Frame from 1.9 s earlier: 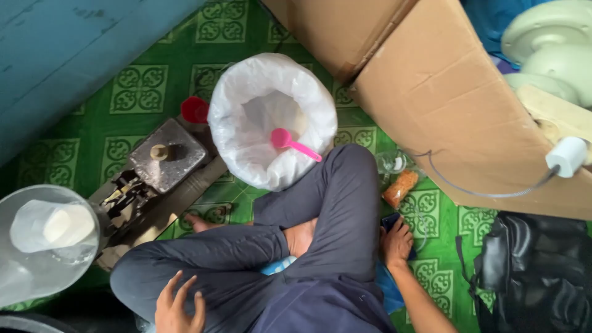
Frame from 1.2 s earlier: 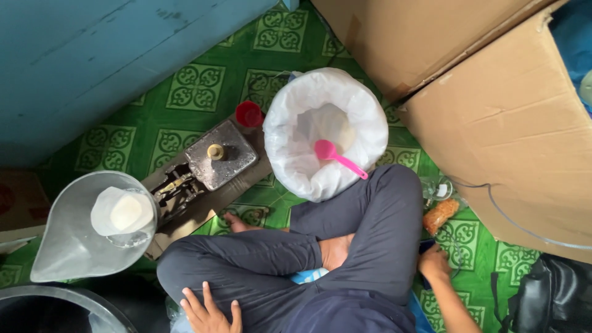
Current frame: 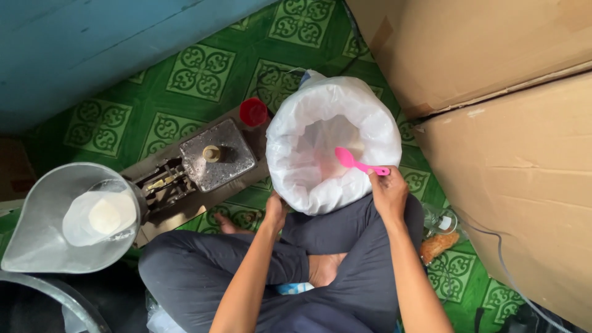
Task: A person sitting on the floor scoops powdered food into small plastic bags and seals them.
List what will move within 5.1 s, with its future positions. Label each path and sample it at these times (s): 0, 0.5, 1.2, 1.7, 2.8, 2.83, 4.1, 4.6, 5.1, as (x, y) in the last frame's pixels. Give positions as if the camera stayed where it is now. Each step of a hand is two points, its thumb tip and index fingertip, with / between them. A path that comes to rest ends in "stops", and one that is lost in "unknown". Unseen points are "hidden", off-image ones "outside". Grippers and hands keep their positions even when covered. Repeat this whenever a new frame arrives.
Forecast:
pink plastic spoon: (359, 166) (349, 171) (362, 169) (369, 176) (94, 244) (86, 246) (150, 224) (366, 178) (342, 182)
left hand: (282, 188)/(285, 183) (276, 179)/(282, 178) (270, 203)/(273, 199) (289, 283)/(294, 275) (279, 287)/(282, 298) (278, 287)/(281, 298) (285, 286)/(292, 293) (289, 283)/(294, 288) (294, 278)/(299, 283)
right hand: (368, 173)/(373, 172) (361, 176)/(359, 169) (383, 177)/(380, 168) (411, 195)/(406, 180) (118, 238)/(112, 224) (106, 242)/(101, 227) (193, 223)/(193, 204) (389, 188)/(386, 177) (346, 191)/(345, 180)

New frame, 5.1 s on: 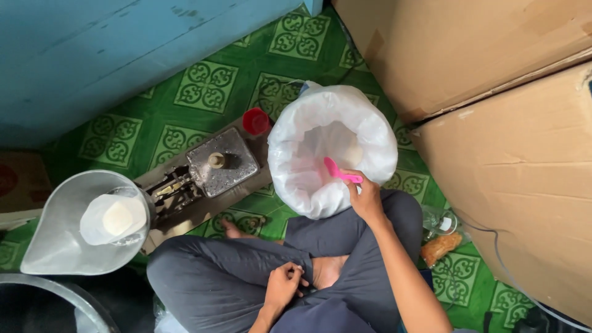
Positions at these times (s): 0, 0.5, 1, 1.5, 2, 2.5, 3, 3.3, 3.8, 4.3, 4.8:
pink plastic spoon: (341, 174) (363, 170) (351, 171) (188, 199) (91, 251) (141, 211) (363, 169) (346, 178) (338, 179) (359, 178) (354, 169)
left hand: (299, 271)/(304, 275) (297, 272)/(302, 277) (294, 274)/(299, 279) (290, 277)/(297, 285) (292, 279)/(296, 287) (289, 281)/(295, 289) (294, 278)/(299, 282) (297, 275)/(302, 279) (298, 274)/(303, 280) (298, 278)/(302, 283) (292, 279)/(297, 284)
right hand: (346, 183)/(344, 172) (386, 179)/(383, 170) (393, 186)/(389, 174) (231, 192)/(225, 178) (128, 254)/(93, 259) (175, 210)/(171, 192) (391, 183)/(391, 171) (354, 187)/(352, 178) (349, 187)/(344, 183) (385, 186)/(379, 179) (398, 182)/(390, 173)

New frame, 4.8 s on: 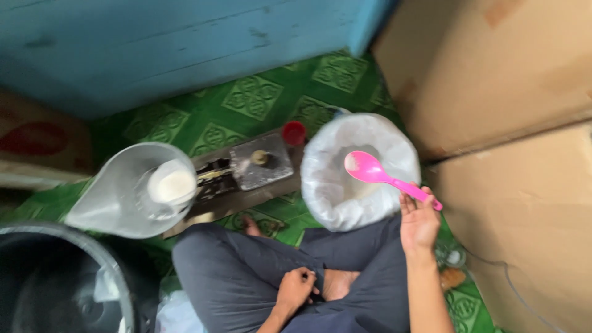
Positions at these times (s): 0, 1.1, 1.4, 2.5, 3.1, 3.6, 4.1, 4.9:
pink plastic spoon: (391, 181) (187, 197) (239, 165) (370, 195) (394, 194) (384, 183) (271, 166) (229, 169)
right hand: (432, 198)/(424, 190) (213, 208)/(195, 201) (276, 165)/(273, 152) (371, 203)/(371, 196) (421, 207)/(417, 200) (429, 199)/(421, 189) (314, 167)/(311, 156) (263, 173)/(260, 161)

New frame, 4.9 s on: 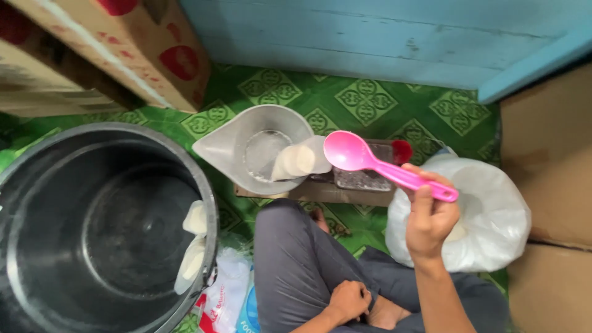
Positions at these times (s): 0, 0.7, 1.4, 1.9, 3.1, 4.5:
pink plastic spoon: (385, 168) (486, 259) (468, 246) (467, 244) (507, 254) (347, 176)
left hand: (366, 294)/(365, 305) (374, 266)/(380, 275) (379, 208)/(381, 223) (395, 198)/(395, 207) (354, 306)/(359, 280) (357, 309)/(361, 277)
right hand: (421, 187)/(422, 175) (499, 278)/(502, 268) (472, 256)/(469, 250) (476, 256)/(468, 250) (550, 295)/(544, 283) (364, 193)/(369, 181)

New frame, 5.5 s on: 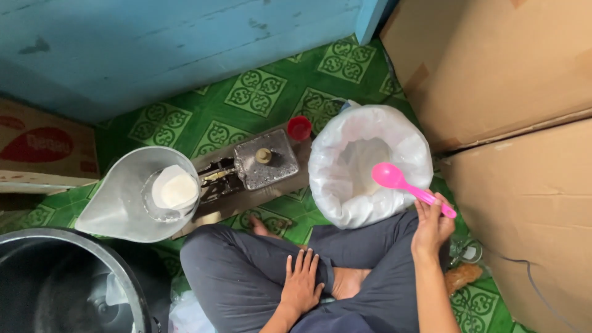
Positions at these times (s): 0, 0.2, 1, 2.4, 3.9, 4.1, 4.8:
pink plastic spoon: (412, 190) (404, 185) (387, 185) (372, 175) (229, 170) (226, 174) (201, 191)
right hand: (437, 202)/(437, 195) (427, 196)/(426, 188) (394, 192)/(392, 185) (421, 189)/(414, 178) (267, 173)/(265, 160) (262, 177)/(260, 160) (231, 197)/(228, 188)

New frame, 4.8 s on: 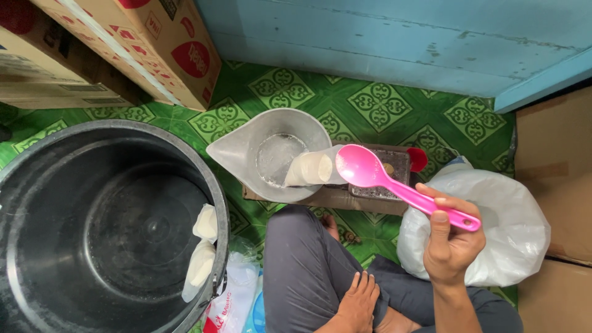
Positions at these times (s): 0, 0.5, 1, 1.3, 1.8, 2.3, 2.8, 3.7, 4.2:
pink plastic spoon: (400, 189) (400, 186) (415, 183) (411, 187) (398, 194) (445, 184) (539, 257) (487, 259) (499, 266)
right hand: (435, 211)/(440, 202) (437, 210)/(443, 199) (464, 206)/(467, 194) (446, 210)/(452, 199) (421, 215)/(428, 208) (500, 214)/(502, 201) (582, 295)/(580, 287) (490, 266)/(489, 260) (524, 286)/(519, 278)

